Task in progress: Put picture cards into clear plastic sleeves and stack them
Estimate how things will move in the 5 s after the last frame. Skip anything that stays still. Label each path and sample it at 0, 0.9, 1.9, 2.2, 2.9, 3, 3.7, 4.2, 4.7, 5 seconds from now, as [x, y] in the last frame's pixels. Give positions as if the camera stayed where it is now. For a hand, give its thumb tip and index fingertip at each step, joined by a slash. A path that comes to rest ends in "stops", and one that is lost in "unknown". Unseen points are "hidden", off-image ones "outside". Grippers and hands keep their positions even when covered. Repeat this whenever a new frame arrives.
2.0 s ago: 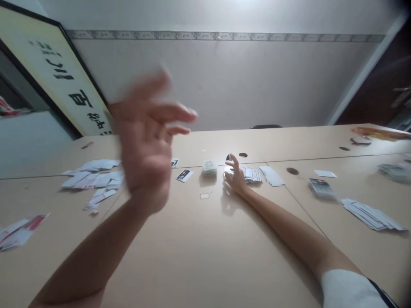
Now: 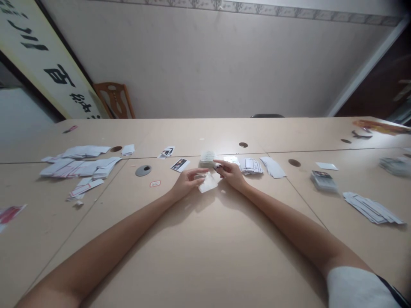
left hand: [205, 179]/[209, 171] [203, 175]/[199, 168] [204, 184]/[208, 182] [204, 183]/[205, 183] [191, 163]/[193, 165] [193, 165]/[194, 167] [204, 184]/[205, 176] [204, 185]/[206, 177] [204, 185]/[205, 179] [210, 188]/[210, 176]
right hand: [217, 169]/[213, 163] [212, 175]/[215, 168] [210, 179]/[216, 165] [209, 178]/[215, 165] [213, 174]/[219, 163] [213, 173]/[219, 162] [213, 173]/[220, 163] [212, 175]/[219, 163] stops

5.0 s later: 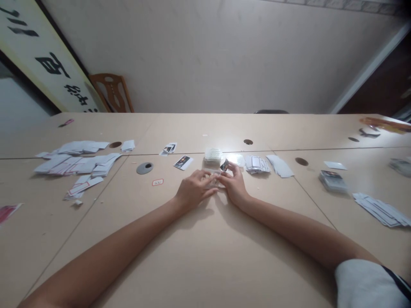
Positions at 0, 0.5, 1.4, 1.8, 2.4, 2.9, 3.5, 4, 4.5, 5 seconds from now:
dark picture sticker card: [224, 166] [222, 163] [215, 177] stops
left hand: [215, 187]/[215, 175] [212, 180]/[211, 167] [211, 176]/[207, 175] [211, 177]/[208, 176] [211, 177]/[207, 177] [211, 177]/[207, 177] [210, 175]/[207, 177] [212, 178]/[207, 177] [212, 176]/[207, 177] [209, 174]/[207, 178]
right hand: [218, 175]/[226, 161] [220, 173]/[225, 159] [215, 176]/[214, 170] [215, 176]/[220, 176] stops

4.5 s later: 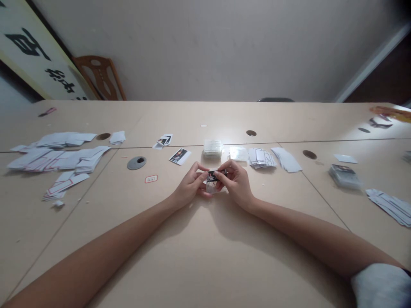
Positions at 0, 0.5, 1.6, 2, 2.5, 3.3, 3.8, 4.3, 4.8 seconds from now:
right hand: [215, 172]/[221, 173] [215, 172]/[221, 173] [221, 164]/[219, 167] [218, 172]/[217, 169] [216, 173]/[218, 166] [220, 167]/[225, 173] stops

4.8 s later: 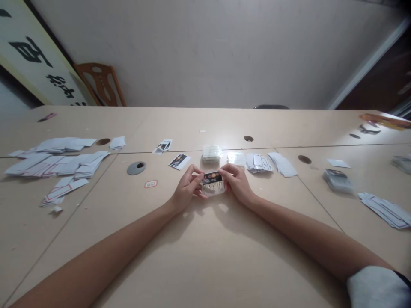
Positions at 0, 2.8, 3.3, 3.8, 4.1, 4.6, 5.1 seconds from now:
dark picture sticker card: [212, 178] [344, 174] stops
clear plastic case: [213, 184] [345, 179] stops
dark picture sticker card: [178, 161] [178, 161] [178, 161] [178, 161] [175, 164] [175, 162] [208, 169]
white backing paper: hidden hidden hidden hidden [178, 166] [178, 165] [207, 172]
right hand: [219, 170]/[220, 175] [253, 183]/[255, 164] [178, 167]/[181, 150] [179, 169]/[181, 151] [181, 166]/[181, 163] [180, 164]/[180, 159] [215, 172]/[217, 176]

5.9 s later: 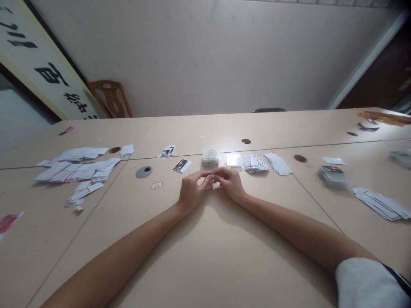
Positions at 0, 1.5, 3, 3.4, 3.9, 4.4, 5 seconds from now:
dark picture sticker card: [211, 177] [208, 177] [208, 176] [209, 172] [208, 173] [202, 174] [198, 174]
left hand: [209, 177]/[212, 175] [208, 177]/[208, 179] [208, 177]/[208, 179] [205, 172]/[206, 173] [206, 174]/[206, 176] [201, 174]/[203, 169] [197, 172]/[196, 162]
right hand: [211, 176]/[213, 177] [212, 178]/[211, 179] [210, 179]/[212, 181] [214, 176]/[216, 179] [213, 178]/[216, 180] [216, 180]/[219, 181] [218, 179]/[221, 181]

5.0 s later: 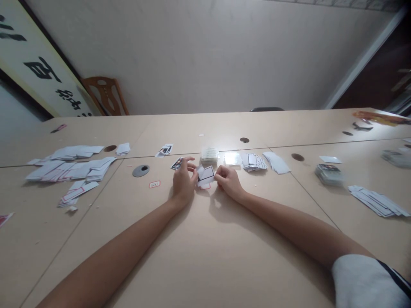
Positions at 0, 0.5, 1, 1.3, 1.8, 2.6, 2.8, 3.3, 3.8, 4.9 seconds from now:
dark picture sticker card: [196, 172] [204, 173] hidden hidden hidden [202, 167] [206, 170] [203, 172] [229, 136] [225, 149]
white backing paper: [205, 176] [210, 179] [209, 181] [209, 180] [210, 174] [253, 162] stops
clear plastic case: [209, 152] [209, 152] [209, 152] [209, 152] [209, 152] [209, 152] [209, 152] [209, 152] [209, 152] [212, 170]
left hand: [195, 170]/[195, 160] [202, 175]/[205, 167] [197, 169]/[195, 161] [194, 167]/[191, 159] [195, 166]/[189, 160] [198, 167]/[196, 162] [202, 169]/[200, 164] [213, 184]/[219, 188] [209, 182]/[218, 181] [208, 168]/[207, 170]
right hand: [217, 177]/[219, 179] [214, 169]/[219, 174] [216, 178]/[214, 174] [218, 176]/[217, 175] [219, 174]/[217, 173] [260, 159]/[260, 159] [257, 158]/[258, 159] [209, 172]/[210, 180] [233, 165]/[232, 142] [221, 166]/[226, 154]

